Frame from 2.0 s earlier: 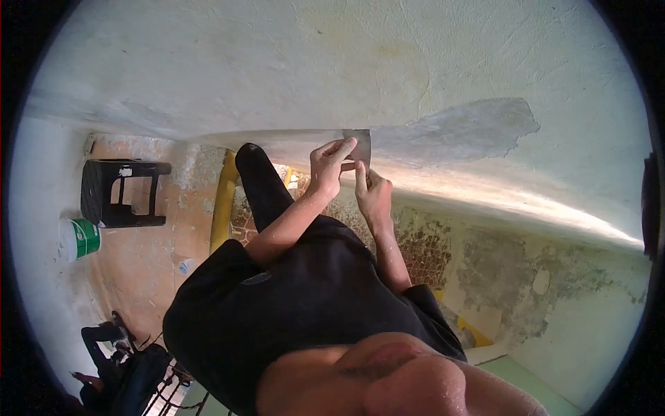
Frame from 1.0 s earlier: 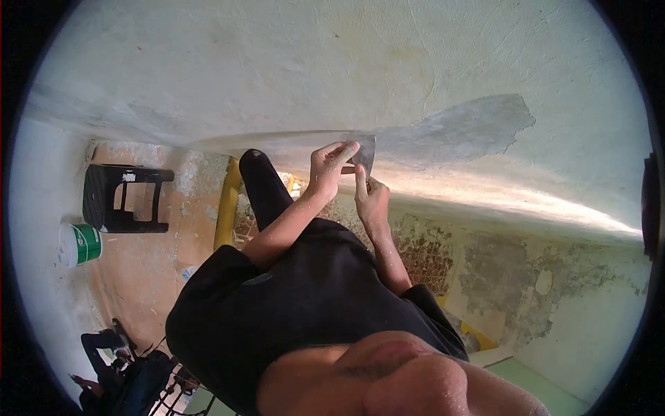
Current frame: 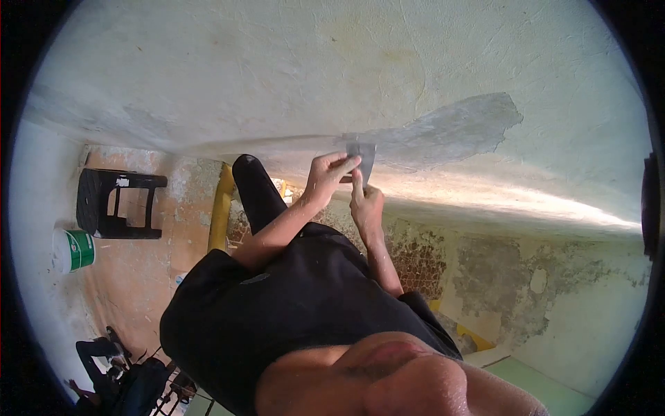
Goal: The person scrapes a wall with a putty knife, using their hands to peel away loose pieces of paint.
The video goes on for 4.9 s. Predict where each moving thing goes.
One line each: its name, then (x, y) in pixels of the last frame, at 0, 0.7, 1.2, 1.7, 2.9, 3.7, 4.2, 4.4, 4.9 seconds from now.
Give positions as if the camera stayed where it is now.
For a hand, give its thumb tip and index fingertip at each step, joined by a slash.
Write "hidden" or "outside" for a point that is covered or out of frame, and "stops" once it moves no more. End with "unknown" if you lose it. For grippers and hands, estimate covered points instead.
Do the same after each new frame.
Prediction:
metal putty knife with wooden handle: (364, 166) (370, 155) (370, 156) (387, 157) (400, 156) (422, 189) (393, 167) (422, 207) (411, 171)
left hand: (357, 160)/(358, 164) (362, 147)/(361, 155) (360, 148)/(360, 156) (377, 144)/(378, 153) (322, 203)/(320, 191) (334, 195)/(333, 183) (325, 198)/(322, 186) (330, 193)/(329, 182) (333, 201)/(333, 188)
right hand: (357, 172)/(356, 200) (362, 159)/(364, 183) (360, 163)/(363, 187) (375, 160)/(372, 189) (401, 179)/(398, 185) (427, 205)/(421, 208) (396, 190)/(392, 191) (422, 219)/(416, 222) (415, 194)/(414, 194)

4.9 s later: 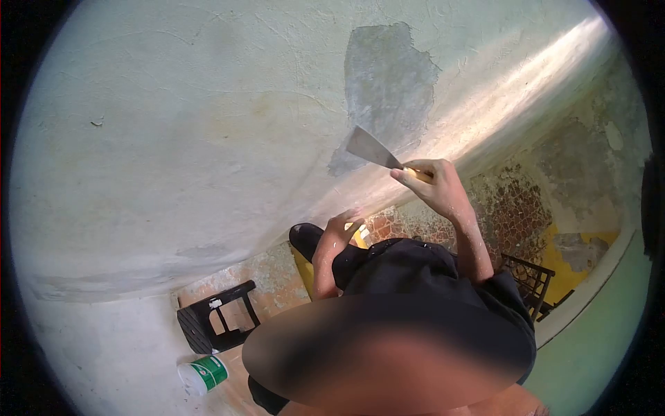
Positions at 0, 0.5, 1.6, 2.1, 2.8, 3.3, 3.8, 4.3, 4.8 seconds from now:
metal putty knife with wooden handle: (382, 157) (368, 150) (372, 168) (376, 162) (382, 154) (376, 150) (381, 164) (385, 165) (369, 152)
right hand: (397, 174)/(407, 171) (380, 169)/(389, 165) (384, 184)/(392, 182) (382, 181)/(393, 185) (391, 172)/(397, 173) (389, 165)/(395, 172) (389, 173)/(400, 188) (384, 173)/(401, 187) (371, 166)/(401, 188)

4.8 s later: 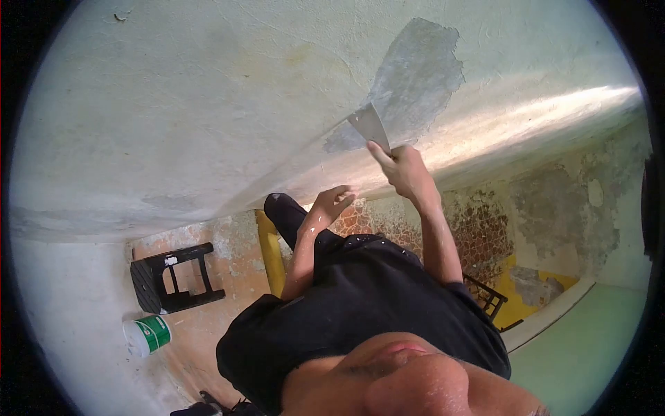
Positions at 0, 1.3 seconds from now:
metal putty knife with wooden handle: (377, 135) (396, 152)
left hand: (355, 197)/(353, 190) (339, 196)/(339, 190)
right hand: (377, 148)/(398, 177) (388, 157)/(415, 190)

